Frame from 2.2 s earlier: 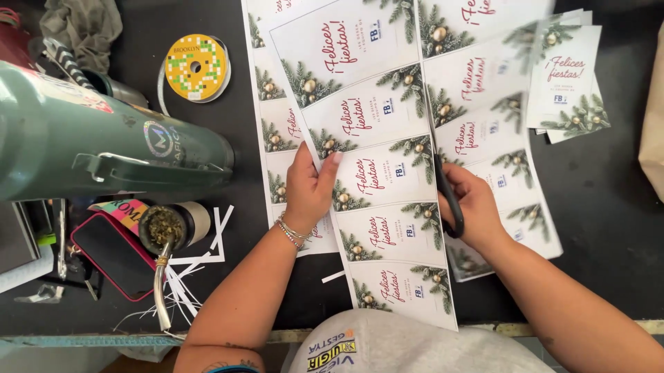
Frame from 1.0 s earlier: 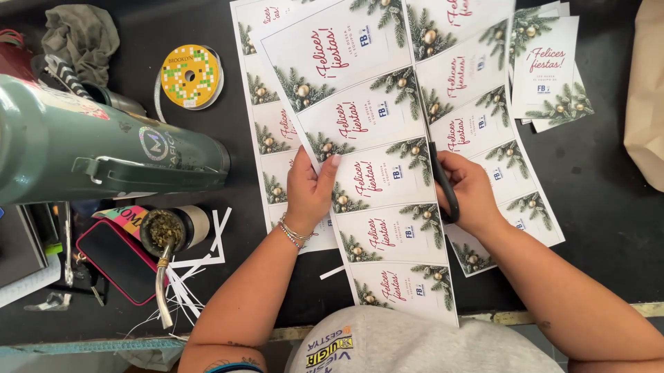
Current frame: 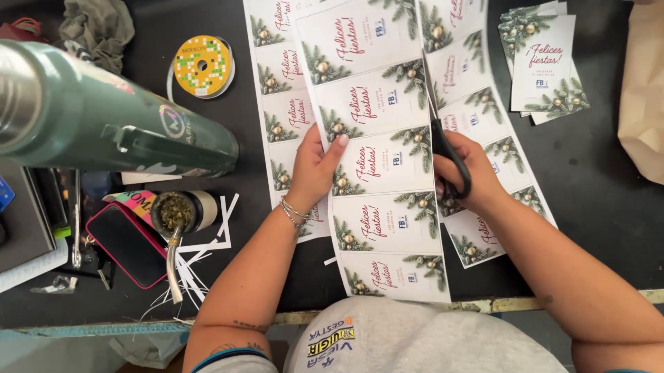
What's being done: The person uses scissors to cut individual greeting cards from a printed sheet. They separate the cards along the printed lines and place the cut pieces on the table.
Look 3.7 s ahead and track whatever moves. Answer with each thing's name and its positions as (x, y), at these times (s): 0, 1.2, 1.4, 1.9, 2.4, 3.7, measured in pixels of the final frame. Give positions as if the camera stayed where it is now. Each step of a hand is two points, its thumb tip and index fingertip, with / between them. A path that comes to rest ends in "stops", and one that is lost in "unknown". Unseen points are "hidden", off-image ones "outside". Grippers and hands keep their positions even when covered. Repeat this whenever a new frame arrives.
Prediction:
black-handled scissors: (436, 124) (431, 110) (432, 110) (440, 97) (441, 98) (442, 71)
printed strip of greeting cards: (469, 116) (473, 119) (474, 119) (480, 117) (481, 116) (489, 125)
right hand: (426, 157)/(427, 155) (413, 137)/(414, 131) (411, 138)/(414, 130) (423, 131)/(424, 126) (416, 131)/(420, 126) (411, 100)/(419, 91)

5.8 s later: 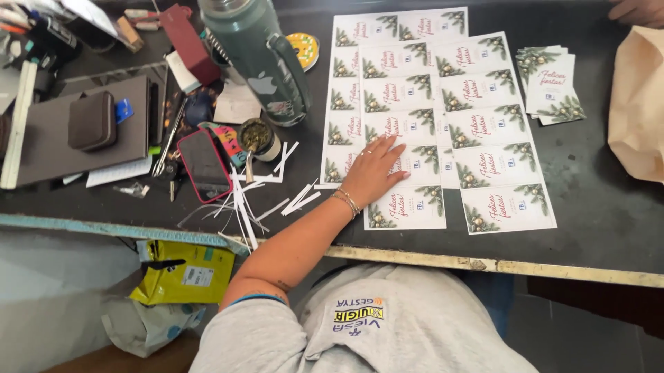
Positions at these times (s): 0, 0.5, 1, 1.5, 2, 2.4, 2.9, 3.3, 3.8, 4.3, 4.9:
black-handled scissors: hidden hidden hidden (571, 193) (556, 183) (521, 187) (509, 189) (501, 192) (495, 194) (497, 200) (503, 200)
left hand: (407, 175)/(402, 147) (410, 172)/(404, 147) (408, 173)/(405, 146) (437, 209)/(451, 178) (456, 224)/(467, 183) (461, 237)/(469, 182) (468, 241)/(472, 181) (473, 239)/(475, 186) (467, 243)/(481, 183) (464, 218)/(475, 168) (466, 229)/(478, 178)

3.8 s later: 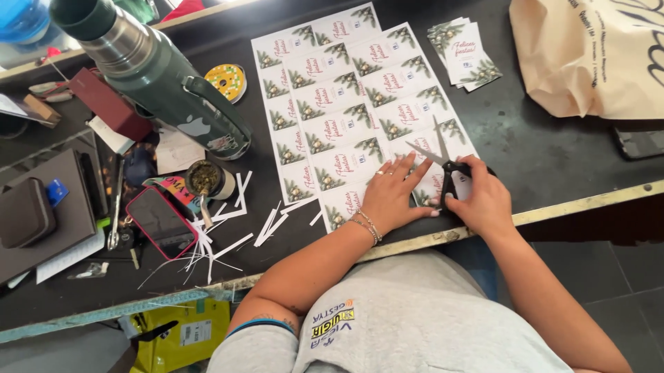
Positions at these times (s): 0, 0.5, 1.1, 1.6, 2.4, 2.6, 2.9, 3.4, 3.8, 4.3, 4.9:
black-handled scissors: (448, 165) (451, 169) (456, 168) (442, 176) (476, 172) (483, 174) (531, 136) (599, 129) (619, 158) (629, 188) (577, 187)
printed strip of greeting cards: (412, 111) (412, 111) (412, 111) (413, 103) (380, 111) (369, 118) (386, 166) (409, 182) (450, 152) (439, 199) (415, 177)
left hand: (437, 217)/(432, 159) (427, 195)/(422, 146) (432, 205)/(427, 156) (413, 171)/(392, 142) (350, 177)/(340, 141) (323, 185)/(319, 148) (294, 210)/(302, 177) (316, 201)/(325, 176) (301, 161)/(318, 155) (346, 255)/(369, 215) (371, 194)/(378, 210)
right hand: (448, 199)/(463, 161) (449, 207)/(464, 166) (441, 208)/(468, 166) (437, 198)/(454, 168) (453, 189)/(479, 165) (458, 188)/(484, 163) (503, 155)/(513, 143) (532, 144)/(563, 133) (569, 150)/(602, 152) (572, 189)/(598, 186) (525, 204)/(550, 199)

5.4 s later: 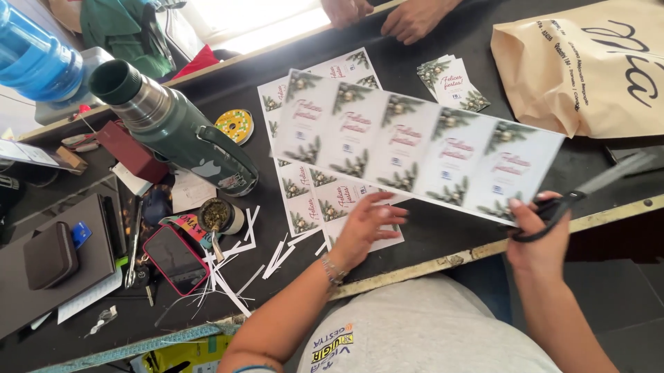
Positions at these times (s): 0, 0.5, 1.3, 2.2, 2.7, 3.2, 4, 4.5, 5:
black-handled scissors: (574, 196) (513, 169) (498, 191) (531, 179) (528, 184) (447, 248) (437, 218) stops
printed strip of greeting cards: (403, 143) (358, 154) (360, 167) (397, 199) (359, 169) (348, 176) (354, 180) stops
left hand: (388, 213)/(391, 199) (425, 190)/(430, 197) (449, 179)/(463, 191) (397, 207)/(400, 192) (381, 194)/(399, 214) (377, 198)/(389, 205) (383, 209)/(396, 215) stops
right hand: (514, 203)/(541, 200) (461, 183)/(486, 177) (472, 214)/(483, 201) (486, 207)/(502, 186) (492, 201)/(504, 196) (444, 278)/(440, 260) (437, 243)/(426, 233) stops

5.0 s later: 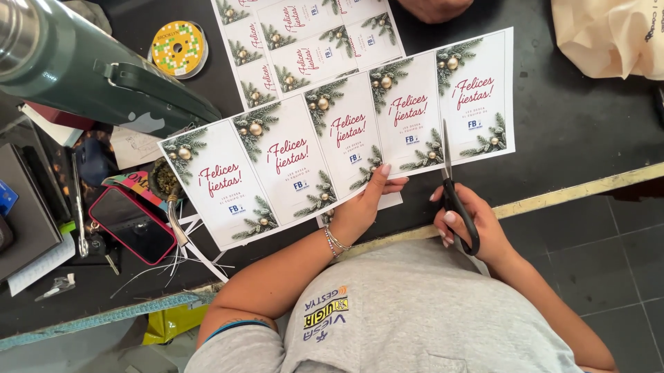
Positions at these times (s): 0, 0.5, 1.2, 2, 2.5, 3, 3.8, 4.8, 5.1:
black-handled scissors: (448, 182) (451, 183) (449, 184) (449, 183) (461, 185) (461, 185) (471, 173) stops
printed strip of greeting cards: (348, 135) (349, 136) (350, 136) (350, 137) (365, 142) (365, 144) (379, 152) stops
left hand: (386, 178)/(400, 180) (389, 175)/(402, 178) (390, 175)/(402, 180) (388, 176)/(399, 181) (400, 183)/(409, 193) (401, 183)/(411, 194) (408, 191)/(415, 207) (412, 194)/(418, 213) (412, 194)/(420, 212)
right hand: (443, 212)/(434, 200) (437, 211)/(434, 202) (436, 211)/(434, 202) (434, 212)/(434, 203) (442, 208)/(441, 199) (439, 206)/(440, 199) (447, 202)/(448, 200) (449, 196)/(454, 194) (446, 196)/(453, 194)

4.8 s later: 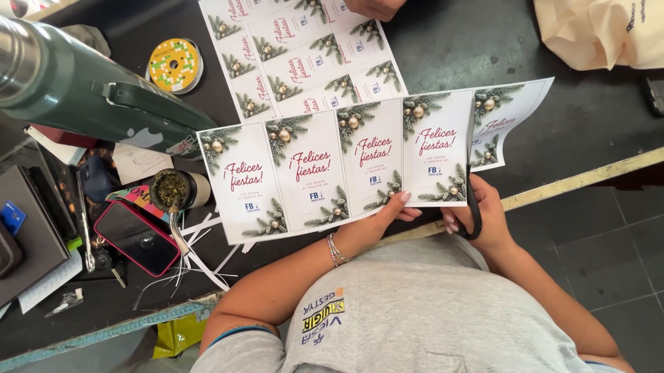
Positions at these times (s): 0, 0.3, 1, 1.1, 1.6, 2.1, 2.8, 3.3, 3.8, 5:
black-handled scissors: (469, 171) (468, 170) (475, 159) (472, 156) (444, 155) (444, 154) (435, 179) (431, 208) (487, 136) (411, 184)
printed strip of greeting cards: (372, 157) (372, 157) (358, 165) (356, 163) (340, 159) (339, 156) (321, 145) (305, 149) (324, 153) (326, 143)
left hand: (407, 195)/(414, 213) (407, 195)/(416, 213) (411, 201)/(418, 218) (409, 199)/(416, 215) (395, 186)/(403, 197) (394, 184)/(401, 193) (375, 170)/(386, 180) (374, 170)/(387, 182) (388, 179)/(397, 189) (373, 168)/(383, 174)
right hand: (444, 195)/(449, 193) (441, 195)/(448, 193) (450, 185)/(453, 187) (449, 181)/(450, 185) (427, 177)/(432, 182) (428, 178)/(433, 182) (430, 209)/(432, 208) (424, 243)/(424, 229) (437, 163)/(460, 150) (406, 217)/(399, 204)

